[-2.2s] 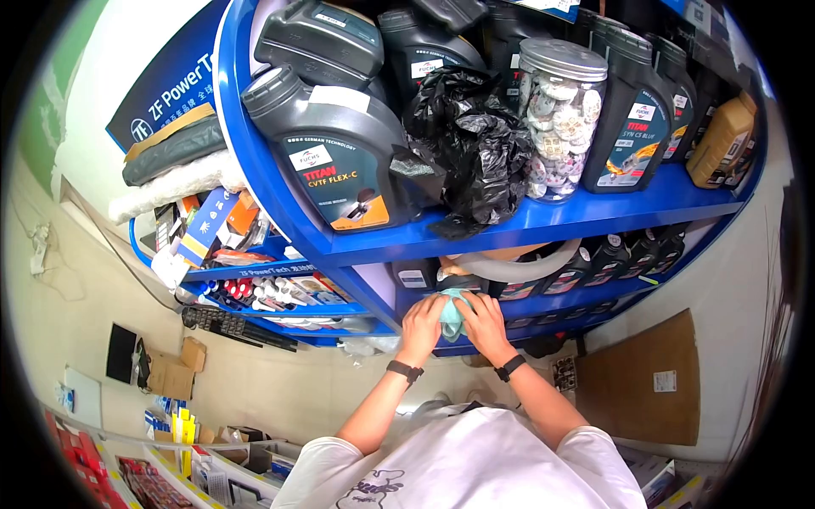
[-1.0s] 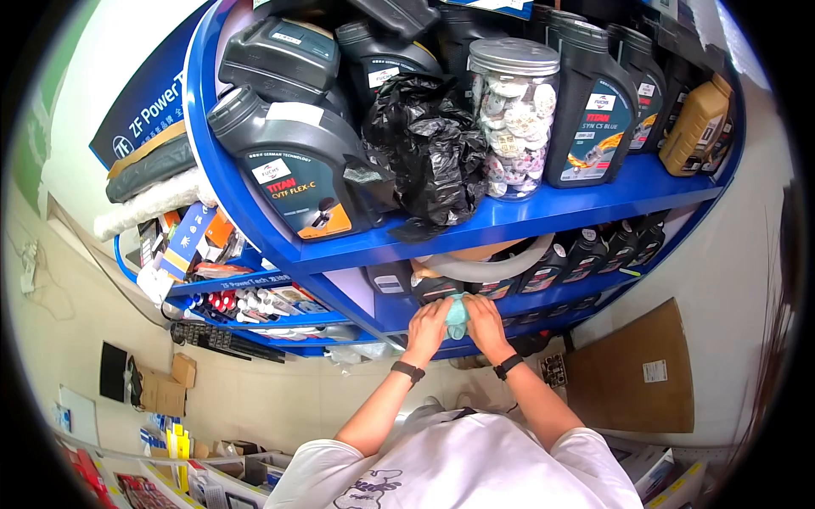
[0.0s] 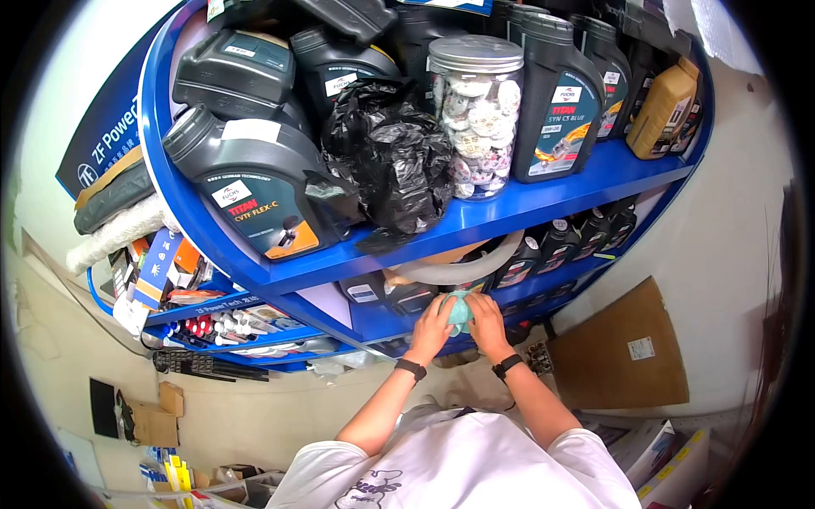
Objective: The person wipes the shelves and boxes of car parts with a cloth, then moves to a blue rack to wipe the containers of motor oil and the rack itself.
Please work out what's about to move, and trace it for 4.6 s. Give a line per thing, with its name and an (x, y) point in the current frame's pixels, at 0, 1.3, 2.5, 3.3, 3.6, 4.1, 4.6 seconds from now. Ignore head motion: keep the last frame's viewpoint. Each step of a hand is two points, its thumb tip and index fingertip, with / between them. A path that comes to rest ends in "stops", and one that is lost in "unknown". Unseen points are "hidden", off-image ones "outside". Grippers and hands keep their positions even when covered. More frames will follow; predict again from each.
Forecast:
mint green cloth: (458, 312) (478, 305) (526, 277) (520, 284) stops
left hand: (451, 325)/(454, 297) (460, 328)/(468, 297) (505, 301)/(521, 270) (498, 301)/(518, 275) (498, 298)/(515, 273) (501, 305)/(513, 271) (503, 302)/(515, 270)
right hand: (472, 318)/(466, 297) (494, 315)/(494, 292) (544, 286)/(545, 265) (531, 303)/(535, 277) (527, 297)/(532, 270) stops

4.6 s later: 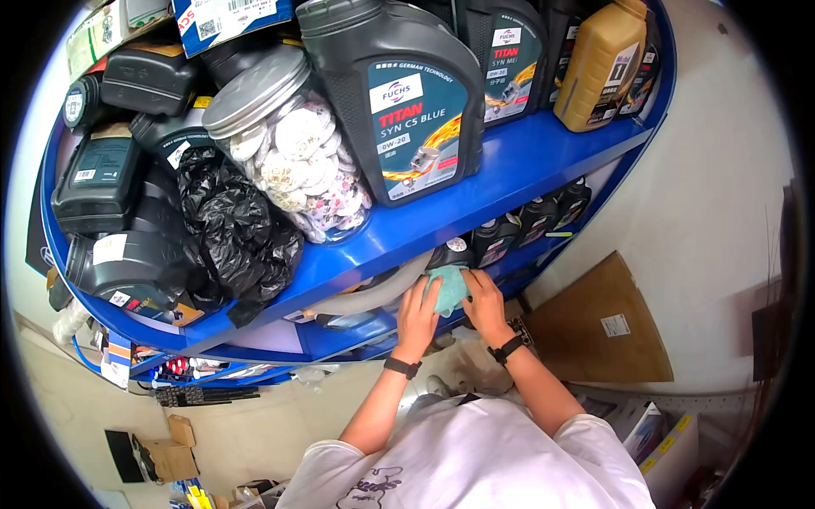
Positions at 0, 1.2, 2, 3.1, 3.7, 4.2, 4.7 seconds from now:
mint green cloth: (450, 289) (462, 289) (498, 263) (512, 258) (533, 254) (544, 240) (545, 244)
left hand: (435, 310)/(439, 279) (446, 312)/(456, 281) (485, 286)/(494, 252) (497, 287)/(503, 253) (514, 275)/(530, 242) (528, 258)/(541, 226) (531, 270)/(537, 237)
right hand: (466, 297)/(463, 272) (482, 291)/(473, 267) (512, 273)/(513, 247) (530, 257)/(525, 237) (542, 267)/(547, 242) (551, 252)/(556, 228) (559, 252)/(558, 229)

